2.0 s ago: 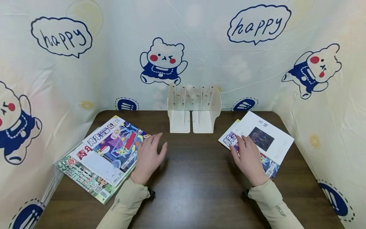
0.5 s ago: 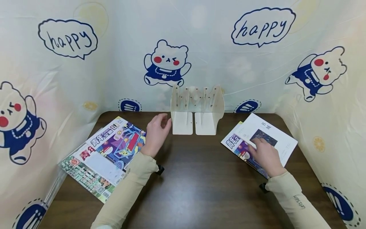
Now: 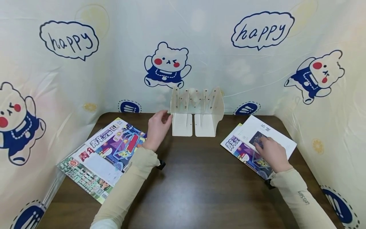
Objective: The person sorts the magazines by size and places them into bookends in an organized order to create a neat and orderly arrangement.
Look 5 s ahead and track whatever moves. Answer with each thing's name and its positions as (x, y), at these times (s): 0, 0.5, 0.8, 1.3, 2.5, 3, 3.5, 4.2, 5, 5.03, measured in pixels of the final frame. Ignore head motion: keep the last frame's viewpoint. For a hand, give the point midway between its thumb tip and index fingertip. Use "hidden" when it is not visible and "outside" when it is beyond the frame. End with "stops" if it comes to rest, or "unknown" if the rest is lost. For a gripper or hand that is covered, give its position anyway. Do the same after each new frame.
white book with dark cover picture: (265, 141) (265, 141) (265, 141) (265, 141) (266, 141) (267, 143) (265, 143) (261, 139) (256, 131) (255, 131)
right hand: (252, 144) (250, 146) (249, 147) (250, 148) (250, 148) (251, 149) (252, 152) (255, 153) (257, 145) (257, 145)

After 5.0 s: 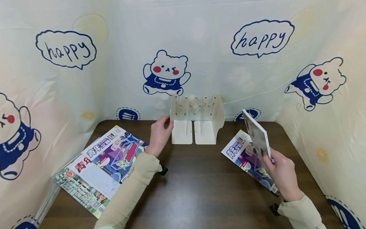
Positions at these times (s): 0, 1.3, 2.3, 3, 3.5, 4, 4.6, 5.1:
white book with dark cover picture: (257, 139) (249, 143) (229, 128) (221, 115) (214, 116) (212, 117) (211, 116) (210, 114)
right hand: (259, 153) (253, 159) (232, 138) (220, 124) (214, 125) (210, 127) (206, 131) (206, 130)

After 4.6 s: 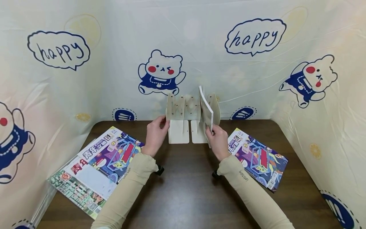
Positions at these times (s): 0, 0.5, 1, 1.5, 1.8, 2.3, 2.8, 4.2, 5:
right hand: (202, 130) (202, 129) (199, 126) (197, 127) (197, 128) (202, 131) (211, 137) (230, 155) (234, 162)

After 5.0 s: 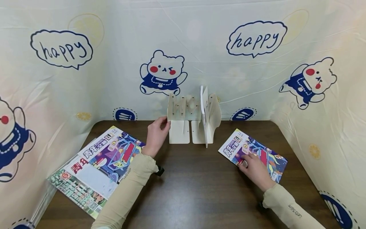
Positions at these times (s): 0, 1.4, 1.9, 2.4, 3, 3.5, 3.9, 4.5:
purple comic magazine with yellow back cover: (253, 158) (252, 158) (253, 158) (254, 158) (255, 158) (257, 156) (256, 154) (250, 148)
right hand: (234, 163) (234, 166) (235, 166) (236, 167) (237, 167) (241, 166) (244, 160) (253, 158)

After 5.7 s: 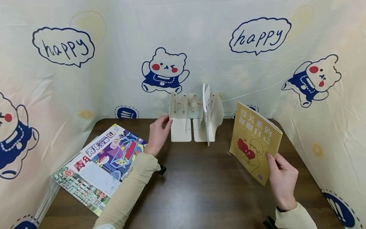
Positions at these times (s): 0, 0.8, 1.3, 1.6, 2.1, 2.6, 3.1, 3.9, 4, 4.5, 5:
purple comic magazine with yellow back cover: (255, 143) (253, 142) (251, 142) (243, 140) (225, 137) (211, 133) (206, 129) (199, 122) (199, 121) (195, 113) (192, 109)
right hand: (263, 152) (263, 156) (260, 159) (253, 158) (234, 151) (220, 146) (213, 141) (203, 134) (203, 133) (198, 125) (190, 120)

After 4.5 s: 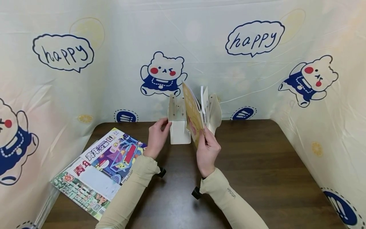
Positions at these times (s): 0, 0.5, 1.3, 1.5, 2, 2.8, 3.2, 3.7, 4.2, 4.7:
right hand: (196, 126) (188, 121) (187, 122) (186, 124) (184, 124) (184, 126) (186, 127) (185, 125) (186, 127) (187, 130)

